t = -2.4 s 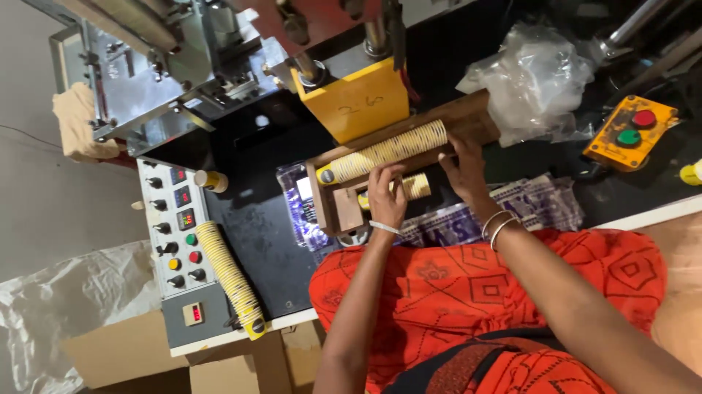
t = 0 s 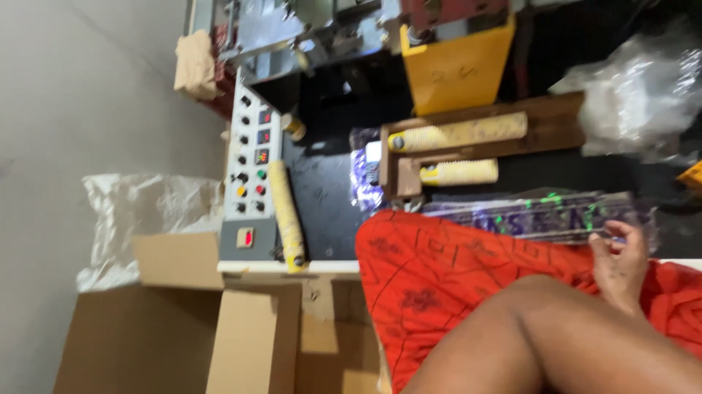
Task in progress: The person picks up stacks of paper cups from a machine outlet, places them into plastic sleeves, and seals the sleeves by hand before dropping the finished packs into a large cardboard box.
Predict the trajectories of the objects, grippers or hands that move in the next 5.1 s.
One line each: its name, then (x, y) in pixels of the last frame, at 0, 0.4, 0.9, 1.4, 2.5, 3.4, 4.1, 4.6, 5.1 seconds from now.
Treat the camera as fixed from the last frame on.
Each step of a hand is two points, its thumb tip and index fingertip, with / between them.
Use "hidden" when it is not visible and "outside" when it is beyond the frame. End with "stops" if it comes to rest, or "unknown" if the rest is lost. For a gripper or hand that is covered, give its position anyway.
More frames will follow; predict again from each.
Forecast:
clear plastic sleeve with purple print: hidden hidden hidden hidden (515, 233) (500, 230) (492, 229) (477, 222) (474, 218)
right hand: (594, 235)/(610, 227) (695, 59)/outside outside unknown

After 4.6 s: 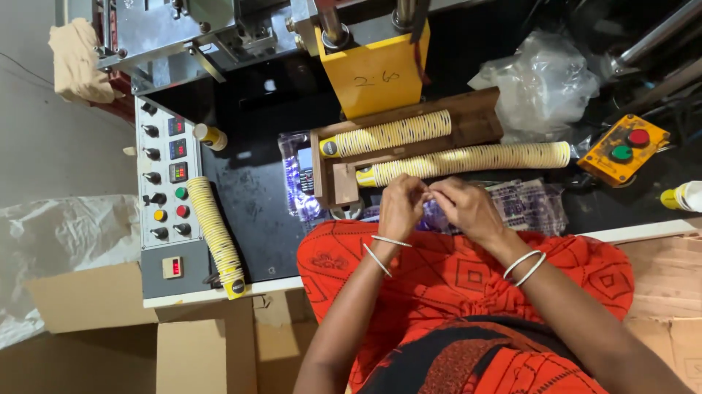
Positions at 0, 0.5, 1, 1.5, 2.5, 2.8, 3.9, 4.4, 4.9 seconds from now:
stack of yellow paper cups: (386, 135) (386, 135) (393, 150) (457, 213) (555, 351) (546, 326) (622, 341) (589, 328) outside
clear plastic sleeve with purple print: (433, 210) (428, 204) (386, 204) (396, 187) (504, 173) (502, 265) (508, 280) (504, 282) outside
left hand: (429, 192)/(424, 189) (400, 182)/(398, 185) (366, 163)/(360, 167) (388, 159)/(384, 163) (531, 232)/(532, 233) (499, 336)/(495, 332) (439, 233)/(444, 239) (443, 260)/(447, 256) (463, 198)/(479, 192)
right hand: (436, 191)/(435, 183) (456, 181)/(453, 180) (438, 168)/(446, 132) (464, 226)/(442, 213) (520, 229)/(492, 228) (534, 314)/(527, 300) (539, 264)/(529, 258) (532, 267)/(552, 255) (556, 185)/(551, 186)

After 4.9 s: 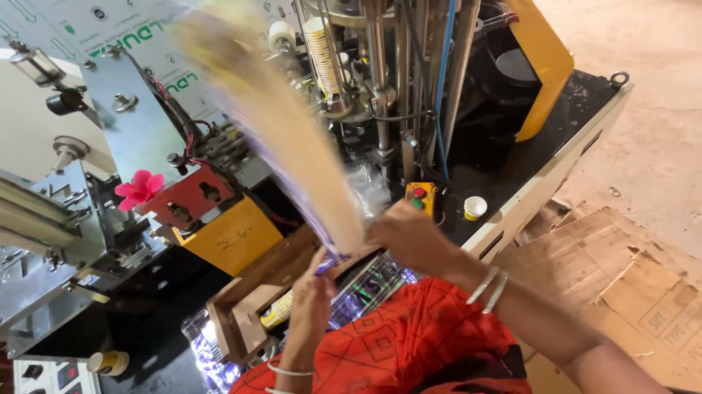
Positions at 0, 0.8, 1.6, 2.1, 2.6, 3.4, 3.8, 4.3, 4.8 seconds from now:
stack of yellow paper cups: (287, 137) (379, 319) (376, 358) (332, 326) outside hidden hidden hidden hidden
stack of yellow paper cups: (287, 303) (287, 303) (287, 303) (287, 303) (287, 303) (326, 224) (328, 226) (318, 215) (258, 223)
clear plastic sleeve with purple print: (283, 142) (376, 317) (375, 356) (330, 322) outside hidden hidden hidden hidden
left hand: (329, 279)/(340, 267) (357, 298)/(359, 299) (348, 320)/(338, 292) (326, 355)/(307, 327) outside (274, 291)/(269, 267) (280, 291)/(269, 260) (259, 281)/(257, 252) (245, 259)/(235, 236)
right hand: (382, 236)/(379, 238) (371, 285)/(362, 282) (372, 320)/(376, 314) (327, 262)/(333, 275) (368, 256)/(367, 247) (376, 207)/(384, 187) (382, 204)/(390, 198) (380, 191)/(386, 176) (314, 200)/(320, 181)

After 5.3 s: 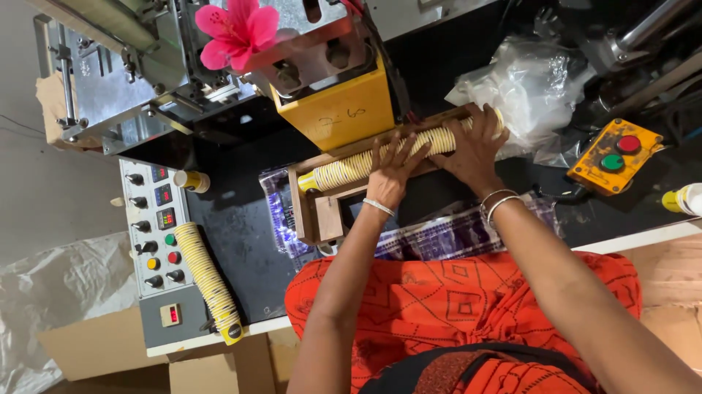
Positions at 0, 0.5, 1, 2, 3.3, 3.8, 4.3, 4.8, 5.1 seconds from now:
stack of yellow paper cups: (400, 150) (368, 165) (368, 173) (368, 173) (368, 173) (413, 172) (474, 311) (472, 327) (487, 336)
short stack of yellow paper cups: hidden (477, 200) (384, 304) stops
clear plastic sleeve with purple print: hidden hidden (463, 241) (471, 262) (475, 256) (402, 221) (419, 272) (411, 298) (513, 257)
left hand: (399, 170)/(429, 144) (408, 193)/(421, 168) (440, 266)/(452, 236) (468, 258)/(462, 251) (449, 263)/(443, 265) (373, 190)/(369, 195) (424, 238)/(416, 232) (427, 255)/(429, 249) (514, 329)/(521, 336)
right hand: (435, 161)/(449, 123) (489, 190)/(514, 167) (473, 217)/(497, 187) (477, 271)/(489, 256) (500, 225)/(497, 223) (458, 192)/(465, 157) (475, 273)/(444, 266) (481, 308)/(446, 298) (511, 313)/(484, 296)

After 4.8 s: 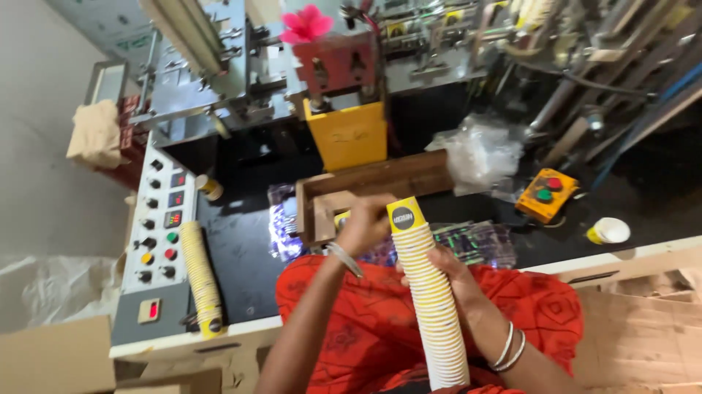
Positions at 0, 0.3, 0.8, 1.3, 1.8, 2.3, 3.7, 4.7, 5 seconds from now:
stack of yellow paper cups: (430, 293) (442, 298) (440, 305) (450, 234) (480, 271) (544, 320) (456, 307) (462, 287) (461, 278)
clear plastic sleeve with purple print: (382, 252) (450, 175) (439, 296) (446, 224) (478, 260) (536, 316) (460, 302) (460, 278) (462, 270)
left hand: (396, 217)/(398, 212) (453, 234)/(457, 236) (441, 335)/(433, 333) (492, 267)/(486, 265) (433, 221)/(439, 224) (479, 310)/(481, 315) (468, 251)/(474, 255) (459, 248)/(454, 241) (455, 252)/(449, 246)
right hand: (434, 249)/(409, 252) (456, 250)/(437, 246) (478, 362)/(478, 361) (497, 291)/(485, 259) (554, 240)/(538, 224) (535, 274)/(536, 263) (499, 305)/(501, 271) (471, 261)/(476, 254) (443, 288)/(459, 233)

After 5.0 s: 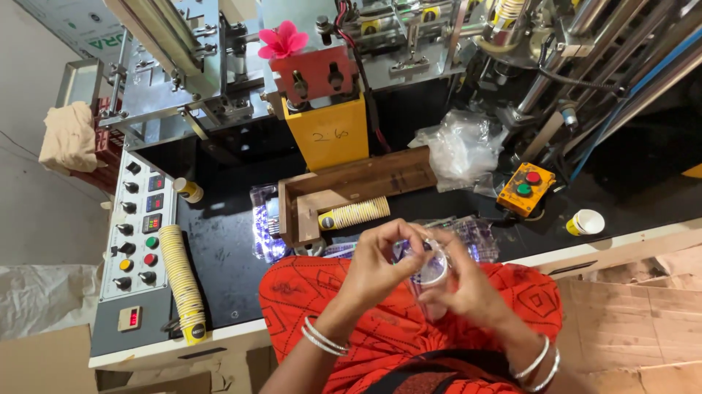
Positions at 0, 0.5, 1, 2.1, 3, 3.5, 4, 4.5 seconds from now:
stack of yellow paper cups: (432, 279) (408, 304) (388, 288) hidden hidden hidden hidden hidden
short stack of yellow paper cups: (354, 213) (354, 213) (354, 213) (343, 206) (319, 194) stops
stack of yellow paper cups: (182, 285) (182, 285) (182, 285) (182, 285) (254, 261) (396, 204) (349, 218) (347, 211)
short stack of yellow paper cups: hidden hidden hidden hidden hidden hidden (430, 194) (369, 175)
clear plastic sleeve with purple print: (431, 275) (408, 301) (388, 284) hidden hidden hidden hidden hidden
left hand: (424, 256)/(416, 251) (418, 256)/(416, 234) (383, 310)/(374, 263) (235, 322)/(209, 354) (219, 308)/(199, 307) (363, 233)/(334, 215) (373, 252)/(377, 212) (353, 214)/(352, 194)
right hand: (413, 294)/(427, 235) (433, 261)/(436, 251) (408, 227)/(402, 238) (353, 220)/(370, 199) (314, 233)/(317, 216) (426, 208)/(451, 182) (401, 207)/(419, 183) (393, 188)/(402, 170)

